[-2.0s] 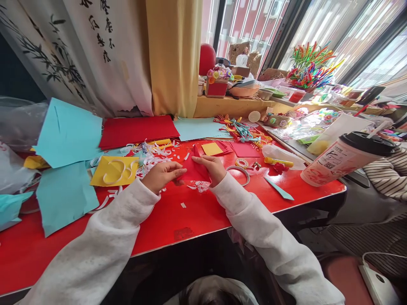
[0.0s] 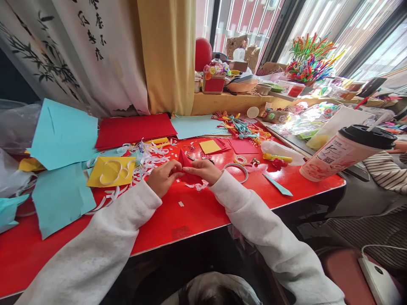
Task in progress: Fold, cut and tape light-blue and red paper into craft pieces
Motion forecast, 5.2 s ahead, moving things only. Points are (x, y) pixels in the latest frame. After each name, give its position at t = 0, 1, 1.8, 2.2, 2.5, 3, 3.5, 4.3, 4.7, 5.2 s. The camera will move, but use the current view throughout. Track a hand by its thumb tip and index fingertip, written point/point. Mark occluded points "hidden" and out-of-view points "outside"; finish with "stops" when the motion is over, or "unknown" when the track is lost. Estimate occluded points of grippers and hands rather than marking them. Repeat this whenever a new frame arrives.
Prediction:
left hand: (182, 173)/(181, 172) (189, 176)/(183, 179) (184, 169)/(176, 176) (182, 167)/(180, 157) (183, 172)/(182, 170) (183, 170)/(183, 168) (184, 170)/(181, 174) stops
right hand: (185, 170)/(197, 174) (186, 167)/(186, 167) (186, 166)/(196, 173) (188, 164)/(189, 167) (187, 167)/(188, 167) (189, 167)/(188, 167) (187, 165)/(196, 171) (187, 167)/(186, 167) (184, 164)/(187, 170) (185, 164)/(190, 168)

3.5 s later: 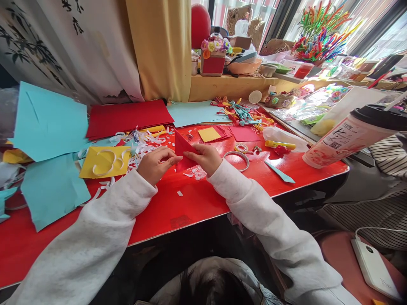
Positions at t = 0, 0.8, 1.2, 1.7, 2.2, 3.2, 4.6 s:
folded red paper piece: (182, 151) (181, 150) (181, 152) (183, 149) (182, 157) (177, 166) (176, 168)
left hand: (181, 158)/(178, 163) (180, 159)/(179, 160) (178, 159)/(176, 162) (181, 159)/(177, 160) (175, 152)/(176, 155) (178, 154)/(175, 149) (181, 158)/(176, 154)
right hand: (184, 153)/(194, 159) (184, 155)/(183, 156) (181, 152)/(184, 159) (182, 151)/(187, 156) (180, 159)/(183, 161) (181, 161)/(183, 162) (179, 164)/(179, 164)

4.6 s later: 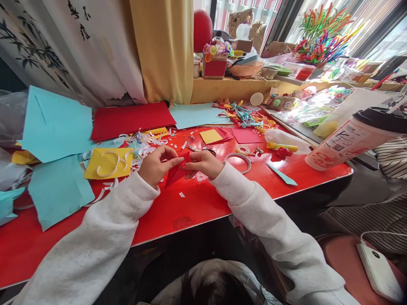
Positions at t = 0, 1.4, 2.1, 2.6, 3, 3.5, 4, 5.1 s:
folded red paper piece: (178, 169) (178, 148) (178, 148) (176, 146) (176, 147) (180, 141) (171, 146) (182, 141)
left hand: (183, 160)/(178, 156) (182, 156)/(176, 156) (174, 151)/(173, 155) (177, 152)/(176, 159) (181, 156)/(177, 160) (180, 152)/(179, 156) (173, 149)/(166, 161) (184, 146)/(179, 156)
right hand: (182, 166)/(181, 166) (184, 155)/(184, 157) (186, 153)/(186, 153) (182, 155)/(182, 159) (183, 152)/(185, 158) (187, 148)/(189, 156) (177, 156)/(179, 163) (191, 144)/(193, 152)

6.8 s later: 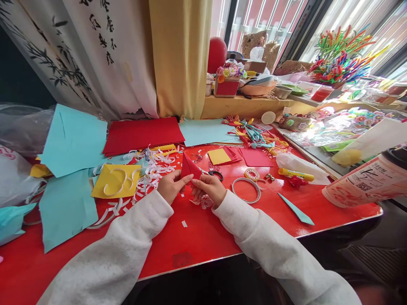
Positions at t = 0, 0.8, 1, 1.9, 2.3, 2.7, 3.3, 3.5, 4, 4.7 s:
folded red paper piece: (189, 169) (190, 176) (192, 179) (196, 179) (194, 182) (193, 181) (194, 185) (194, 186) (195, 186) (193, 183)
left hand: (191, 174)/(185, 184) (188, 172)/(186, 173) (187, 171)/(182, 172) (190, 177)/(192, 173) (191, 176)/(191, 174) (189, 172)/(190, 170) (193, 177)/(193, 180) (193, 177)/(194, 180) (193, 178)/(194, 179) (187, 173)/(186, 179)
right hand: (192, 180)/(196, 186) (194, 179)/(196, 182) (198, 176)/(197, 176) (204, 177)/(197, 172) (201, 178)/(195, 175) (202, 178)/(195, 175) (198, 181)/(197, 180) (196, 181)/(197, 180) stops

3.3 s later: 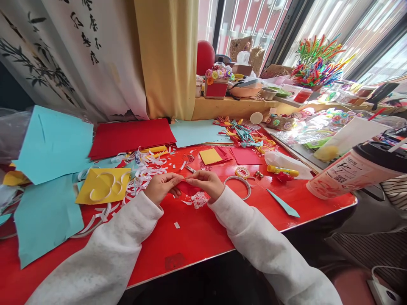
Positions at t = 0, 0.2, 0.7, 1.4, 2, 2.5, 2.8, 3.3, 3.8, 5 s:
folded red paper piece: (185, 186) (185, 187) (186, 187) (184, 184) (185, 182) (180, 186) (178, 186) (182, 185) (185, 185) (185, 176)
left hand: (184, 178)/(184, 181) (183, 178)/(185, 181) (184, 179)/(185, 180) (178, 174)/(177, 180) (177, 172)/(175, 178) (179, 174)/(177, 177) (180, 174)/(178, 179) (182, 175)/(179, 181) (187, 183)/(191, 174) (186, 180)/(184, 179)
right hand: (188, 182)/(188, 180) (187, 182)/(188, 181) (187, 183)/(184, 184) (188, 182)/(186, 183) (188, 180)/(187, 180) (184, 183)/(182, 184) (183, 187)/(181, 190) (185, 186)/(182, 189) (189, 182)/(186, 180) (189, 178)/(192, 175)

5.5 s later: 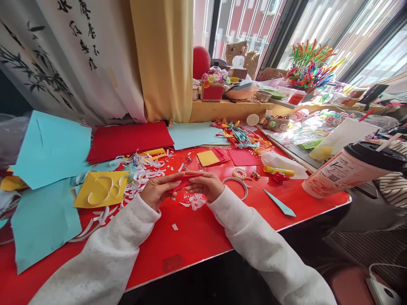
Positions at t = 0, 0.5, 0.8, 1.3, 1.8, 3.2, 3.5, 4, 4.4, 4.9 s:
folded red paper piece: (183, 180) (179, 188) (181, 193) (181, 188) (177, 190) (175, 184) stops
left hand: (180, 185)/(183, 174) (181, 187)/(182, 184) (182, 189)/(184, 188) (181, 181)/(179, 179) (179, 183)/(179, 181) (178, 182)/(177, 187) (182, 182)/(179, 188) (183, 184)/(180, 189) (181, 183)/(180, 187) (178, 182)/(177, 186)
right hand: (192, 182)/(185, 174) (191, 181)/(185, 181) (186, 188)/(184, 189) (186, 183)/(183, 183) (182, 197)/(178, 199) (182, 204)/(174, 204) (181, 195)/(177, 199) (179, 197)/(180, 201) (181, 199)/(180, 201) (182, 205)/(175, 199)

